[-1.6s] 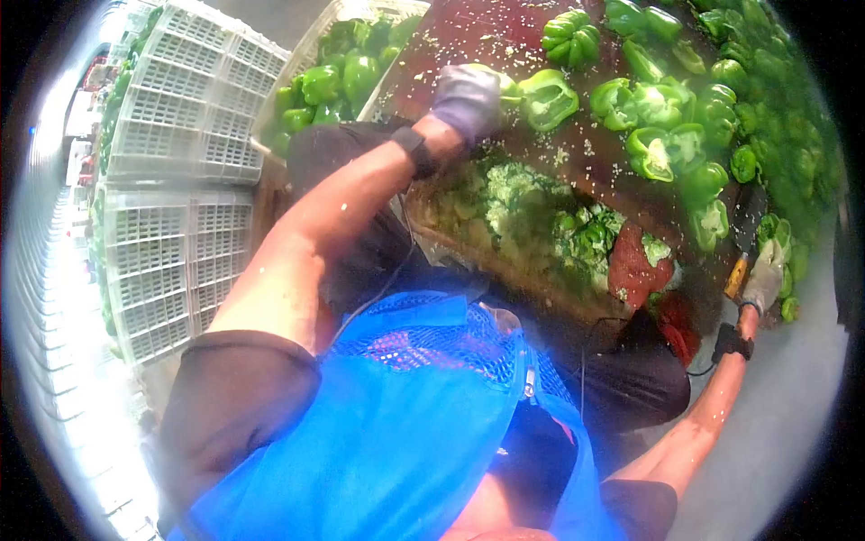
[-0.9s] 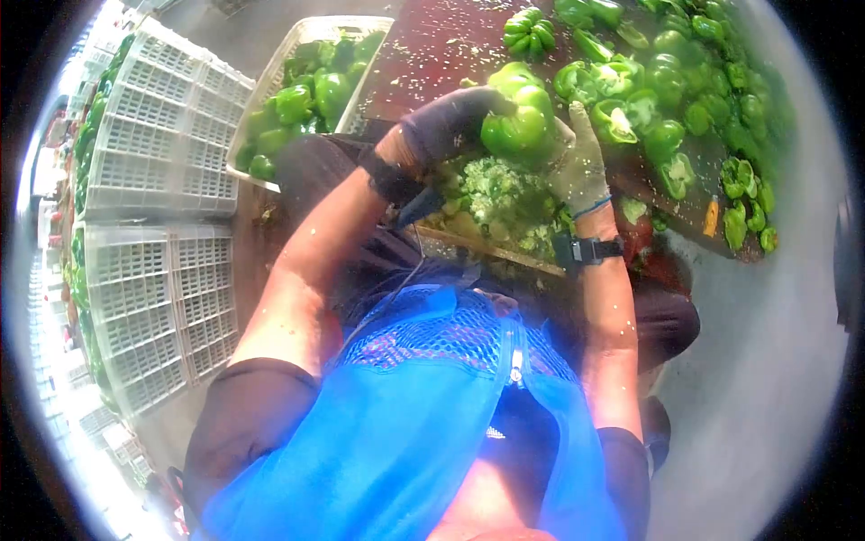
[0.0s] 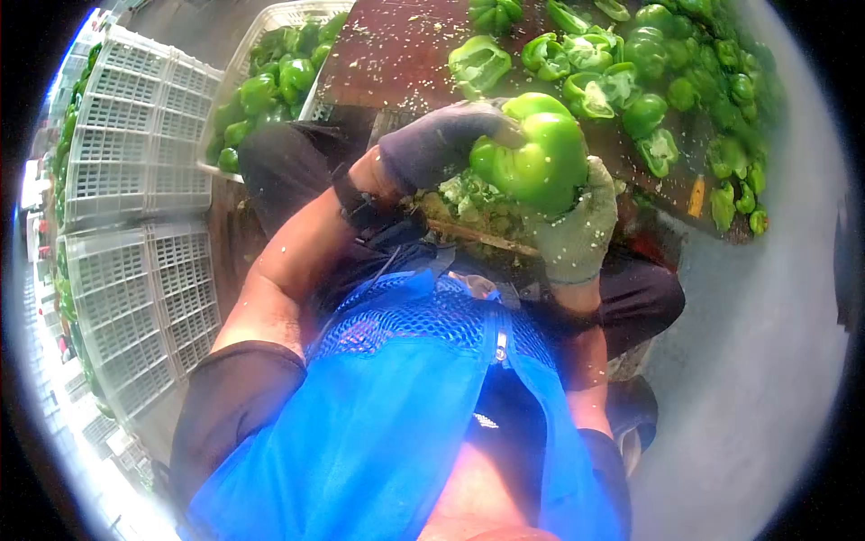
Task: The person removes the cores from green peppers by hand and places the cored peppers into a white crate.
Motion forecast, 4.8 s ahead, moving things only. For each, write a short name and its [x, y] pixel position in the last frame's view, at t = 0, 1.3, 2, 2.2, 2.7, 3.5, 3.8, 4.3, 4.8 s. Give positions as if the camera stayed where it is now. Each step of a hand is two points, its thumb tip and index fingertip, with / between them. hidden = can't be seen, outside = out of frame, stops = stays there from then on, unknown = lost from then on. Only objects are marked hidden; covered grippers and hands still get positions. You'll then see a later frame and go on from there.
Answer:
large green pepper half: [532, 151] [567, 169] [559, 174] [573, 172] [583, 176] [590, 160] [624, 177] [565, 183] [544, 83]
left hand: [498, 131]/[519, 138] [554, 201]/[550, 175] [508, 157]/[504, 147] [497, 172]/[498, 146] [490, 143]/[507, 122] [513, 118]/[522, 115] [518, 152]/[529, 123] [561, 144]/[573, 134] [518, 119]/[527, 100]
right hand: [600, 163]/[574, 130] [589, 169]/[572, 161] [588, 171]/[578, 159] [598, 170]/[586, 160] [601, 177]/[590, 170] [617, 146]/[601, 129] [621, 169]/[603, 150] [552, 193]/[573, 154] [593, 131]/[607, 103]

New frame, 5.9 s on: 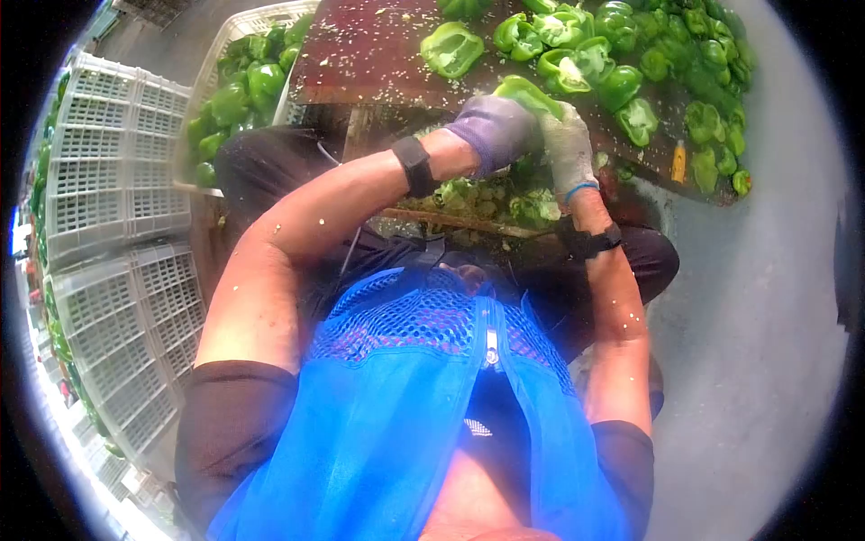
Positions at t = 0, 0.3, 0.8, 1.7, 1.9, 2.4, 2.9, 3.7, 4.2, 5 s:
large green pepper half: [530, 99] [538, 112] [526, 112] [533, 116] [537, 113] [522, 124] [532, 127] [522, 114] [530, 116] [607, 76]
left hand: [516, 133]/[519, 128] [506, 191]/[513, 189] [501, 107]/[505, 75] [510, 94]/[530, 51] [512, 92]/[525, 75] [489, 106]/[488, 102] [460, 93]/[462, 89] [498, 118]/[488, 114] [441, 160]/[443, 151] [564, 0]/[590, 11]
right hand: [539, 104]/[546, 104] [556, 110]/[552, 108] [543, 109]/[532, 101] [543, 127]/[529, 124] [549, 116]/[538, 115] [533, 117]/[528, 112] [560, 123]/[561, 114] [538, 116]/[545, 109] [558, 122]/[550, 109] [603, 83]/[603, 59]

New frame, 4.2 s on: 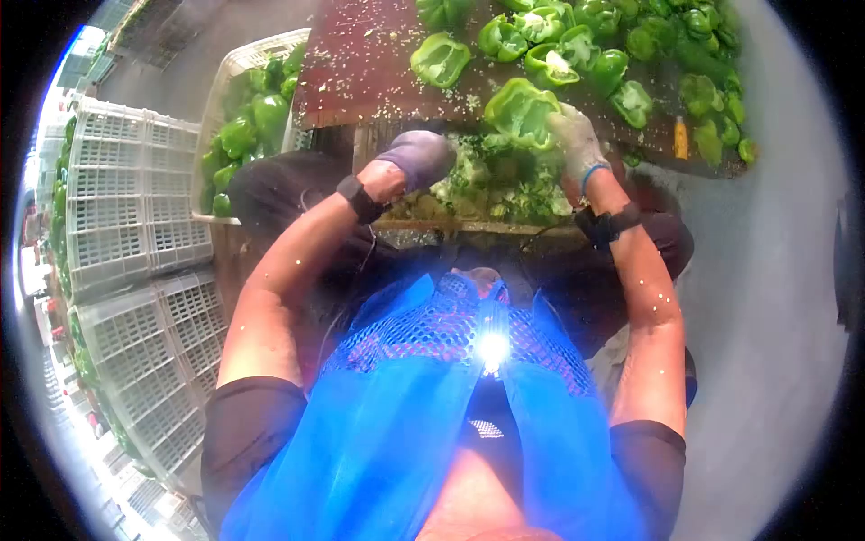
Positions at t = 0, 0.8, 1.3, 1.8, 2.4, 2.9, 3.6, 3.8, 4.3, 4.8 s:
large green pepper half: [522, 114] [585, 61] [574, 114] [535, 156] [450, 150] [351, 151] [345, 182] [372, 182] [472, 165] [502, 173]
left hand: [444, 168]/[445, 159] outside [479, 85]/[479, 75] [490, 139]/[516, 145] [438, 159]/[440, 138] [327, 175]/[350, 142] [312, 192]/[334, 174] [337, 184]/[358, 167] [434, 194]/[435, 179] [474, 187]/[467, 130]
right hand: [549, 115]/[541, 104] [581, 68]/[579, 44] [577, 91]/[574, 67] [562, 129]/[558, 100] [478, 155]/[464, 124] [497, 116]/[497, 98] [399, 134]/[404, 93] [402, 130]/[385, 131] [509, 137]/[479, 122] [520, 141]/[497, 122]

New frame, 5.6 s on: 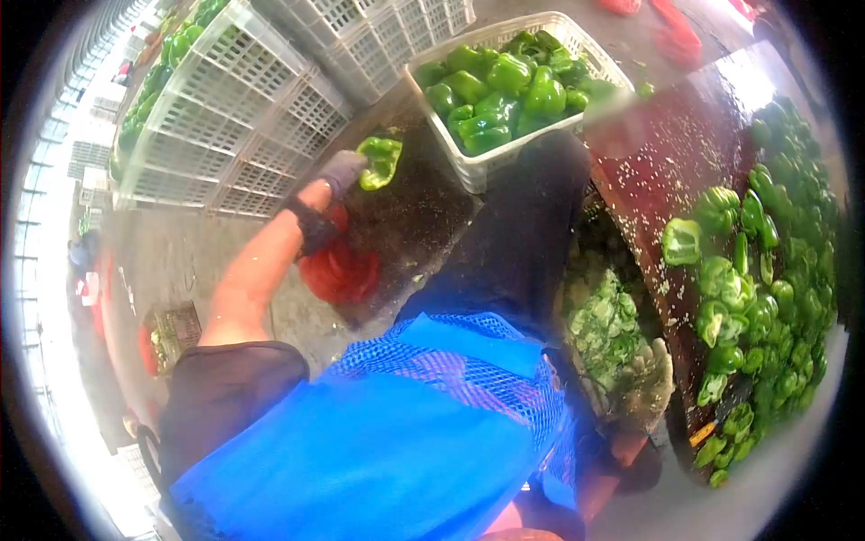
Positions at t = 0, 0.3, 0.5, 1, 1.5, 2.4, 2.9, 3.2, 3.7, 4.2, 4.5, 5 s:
large green pepper half: [380, 162] [424, 128] [475, 100] [522, 120] hidden hidden hidden hidden hidden hidden hidden hidden
green pepper half: [681, 241] [681, 241] [681, 241] [681, 241] [681, 241] [688, 240] [679, 228] [671, 228] [685, 274] [721, 298] [706, 308] [691, 320]
left hand: [367, 165]/[363, 165] [413, 126]/[414, 123] [465, 100]/[469, 83] [511, 122]/[526, 98] [624, 133]/[629, 130] [681, 245]/[679, 241] [661, 250]/[661, 237] [662, 246]/[665, 233] [654, 287]/[657, 285] [709, 237]/[712, 242] [703, 234]/[702, 240] [680, 297]/[683, 296]
right hand: [668, 349]/[660, 350] [656, 333]/[646, 325] [650, 339]/[642, 327] [649, 341]/[640, 333] [643, 327]/[636, 318] [696, 265]/[694, 266] [684, 245]/[678, 247] [680, 236]/[667, 244] [676, 286]/[684, 278] [705, 319]/[726, 317] [703, 311]/[722, 304] [694, 330]/[719, 317]

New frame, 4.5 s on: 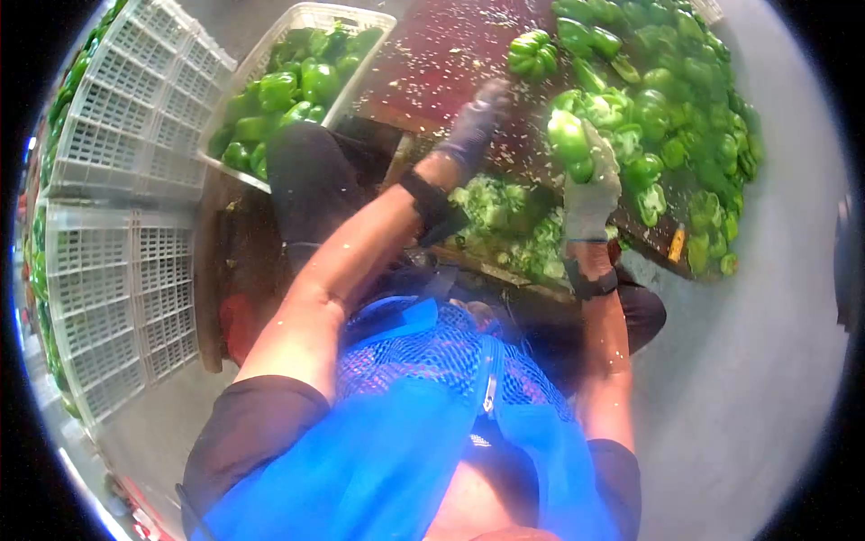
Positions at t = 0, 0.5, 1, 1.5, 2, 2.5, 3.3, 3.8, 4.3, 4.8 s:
green pepper half: [570, 145] [560, 166] [545, 183] [514, 210] [469, 188] [354, 132] [215, 134] [207, 86] outside outside
left hand: [506, 86]/[517, 92] [519, 157]/[531, 153] [520, 181]/[540, 177] [497, 207]/[512, 196] [464, 206]/[474, 189] [320, 168]/[335, 137] [202, 131]/[211, 132] [196, 98]/[203, 94] outside outside
right hand: [568, 149]/[582, 129] [570, 172]/[583, 142] [608, 160]/[616, 136] [560, 173]/[562, 165] [479, 156]/[467, 127] [428, 173]/[420, 157] [465, 174]/[458, 175] [466, 165]/[456, 161] [524, 186]/[514, 180] [539, 181]/[526, 181]

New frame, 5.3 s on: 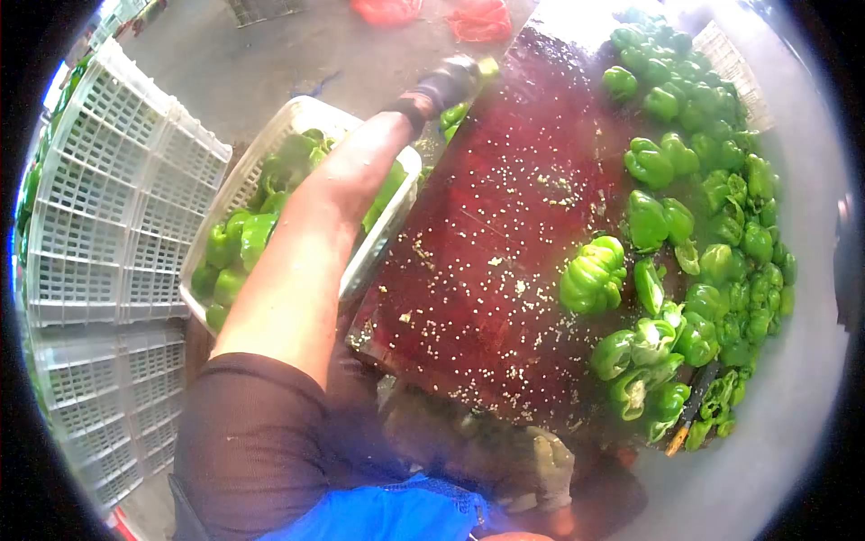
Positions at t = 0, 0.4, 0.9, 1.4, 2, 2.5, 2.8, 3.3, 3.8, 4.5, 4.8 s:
green pepper half: [485, 69] [451, 39] [411, 81] [175, 291] [204, 276] [202, 280] [206, 279] [198, 289] [206, 276] [199, 298] [179, 333]
left hand: [464, 74]/[468, 74] [464, 68]/[461, 64] [384, 106]/[395, 92] [168, 295]/[175, 290] [191, 276]/[195, 271] [198, 287]/[184, 267] [203, 286]/[193, 269] [196, 302]/[186, 284] [215, 287]/[197, 261] [198, 300]/[202, 291] [165, 330]/[176, 321]
right hand: [541, 441]/[533, 433] [543, 438]/[531, 432] [541, 439]/[530, 434] [537, 436]/[527, 432] [513, 447]/[521, 437] [506, 454]/[515, 440] [503, 456]/[530, 427] [527, 431]/[526, 425] [501, 445]/[493, 441] [495, 448]/[489, 443] [505, 441]/[503, 434]

